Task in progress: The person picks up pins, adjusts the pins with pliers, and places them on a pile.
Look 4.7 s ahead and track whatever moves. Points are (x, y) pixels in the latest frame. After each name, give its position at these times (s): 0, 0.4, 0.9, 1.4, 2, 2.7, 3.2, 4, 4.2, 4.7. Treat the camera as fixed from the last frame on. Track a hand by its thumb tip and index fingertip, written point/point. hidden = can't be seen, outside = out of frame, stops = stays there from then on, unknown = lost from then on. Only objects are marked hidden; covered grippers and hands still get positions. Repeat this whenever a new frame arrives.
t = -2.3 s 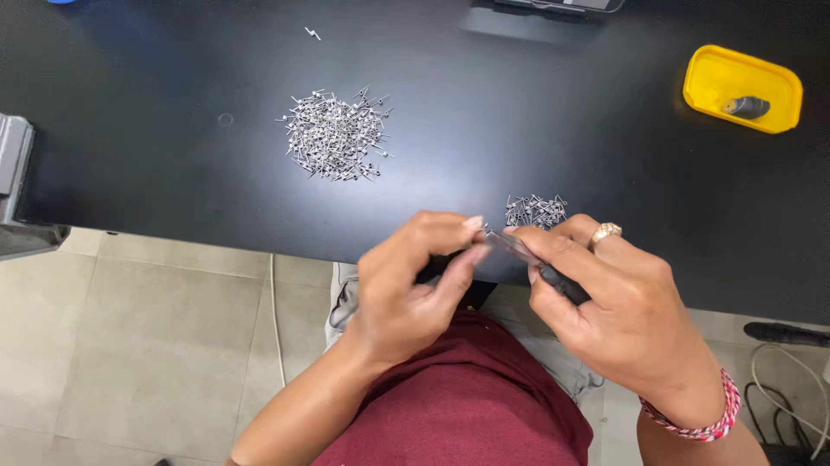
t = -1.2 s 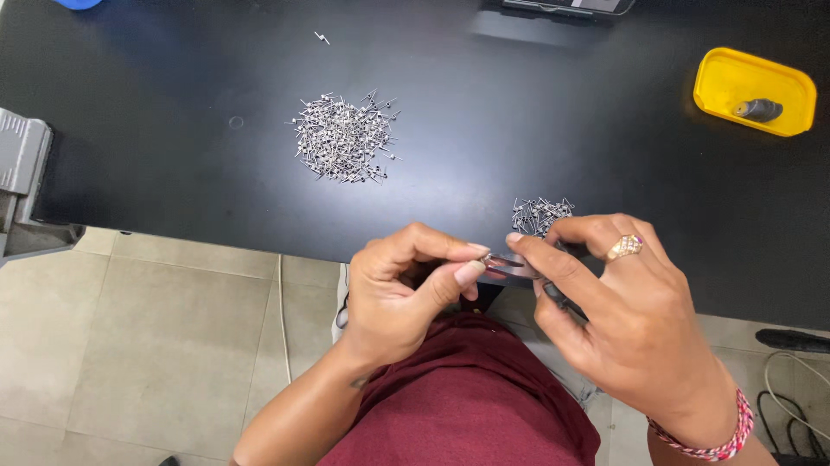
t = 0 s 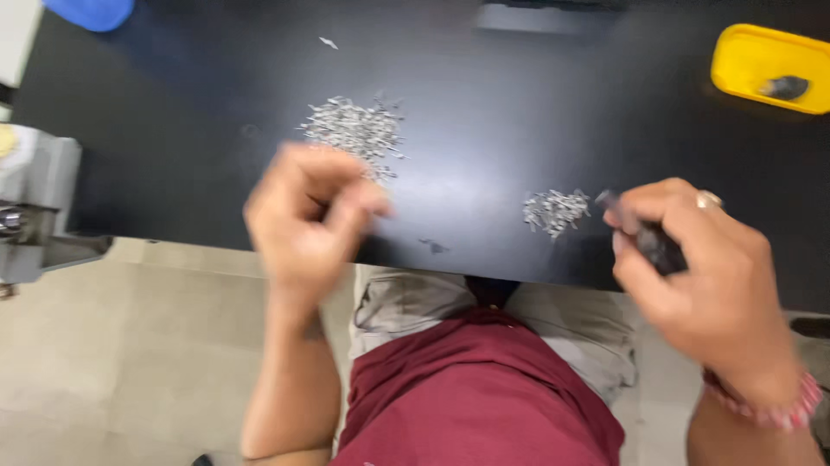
black-handled pliers: (645, 236) (604, 234) (611, 234) (640, 246) (575, 261) (556, 257) (558, 277) (569, 274) (564, 278) (552, 301)
black pin holder with brass tip: hidden hidden (466, 240) (506, 269) (464, 266) (442, 251) (437, 251) hidden hidden hidden
small metal pin: hidden hidden hidden (563, 255) (493, 216) (493, 221) (494, 237) (483, 246) (488, 258) (488, 283)
left hand: (371, 180)/(355, 173) (343, 137)/(341, 157) (489, 250)/(497, 219) (551, 262)/(555, 255) (482, 224)/(487, 218) (491, 238)/(492, 211) (487, 246)/(482, 235) (478, 255)/(476, 213) (480, 267)/(475, 248) (475, 285)/(471, 284)
right hand: (627, 238)/(621, 224) (613, 233)/(593, 219) (616, 226)/(600, 222) (581, 252)/(603, 240) (564, 255)/(542, 230) (553, 253)/(525, 229) (558, 273)/(528, 252) (569, 270)/(540, 238) (562, 272)/(534, 238) (552, 288)/(518, 262)

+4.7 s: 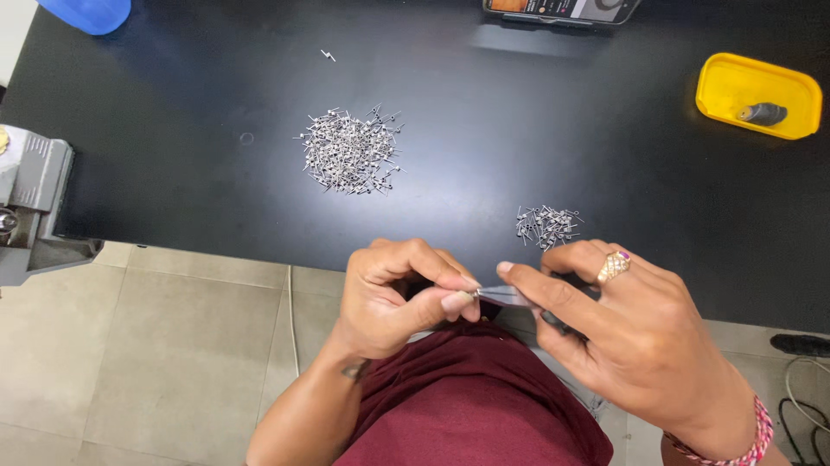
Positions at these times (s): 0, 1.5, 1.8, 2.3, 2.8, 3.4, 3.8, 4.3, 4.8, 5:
black-handled pliers: (542, 311) (629, 251) (594, 272) (573, 268) (566, 281) (569, 299) (586, 283) (584, 281) (575, 281) (560, 289)
black pin holder with brass tip: hidden (487, 280) (477, 286) (466, 295) (445, 266) (458, 319) (462, 294) (454, 289) (457, 298) (452, 306)
small metal pin: hidden (556, 269) (519, 234) (511, 236) (505, 237) (503, 267) (498, 253) (489, 241) (498, 255) (500, 269)
left hand: (468, 294)/(464, 293) (545, 271)/(534, 262) (504, 244)/(513, 239) (507, 261)/(524, 228) (496, 242)/(492, 240) (495, 287)/(477, 280) (478, 259)/(487, 253) (479, 249)/(483, 239) (482, 265)/(483, 254) (484, 274)/(482, 266)
right hand: (542, 298)/(509, 272) (566, 265)/(592, 251) (576, 270)/(560, 243) (569, 266)/(548, 243) (560, 284)/(539, 254) (573, 294)/(534, 269) (583, 282)/(554, 251) (582, 279)/(556, 248) (573, 277)/(547, 244) (562, 282)/(531, 254)

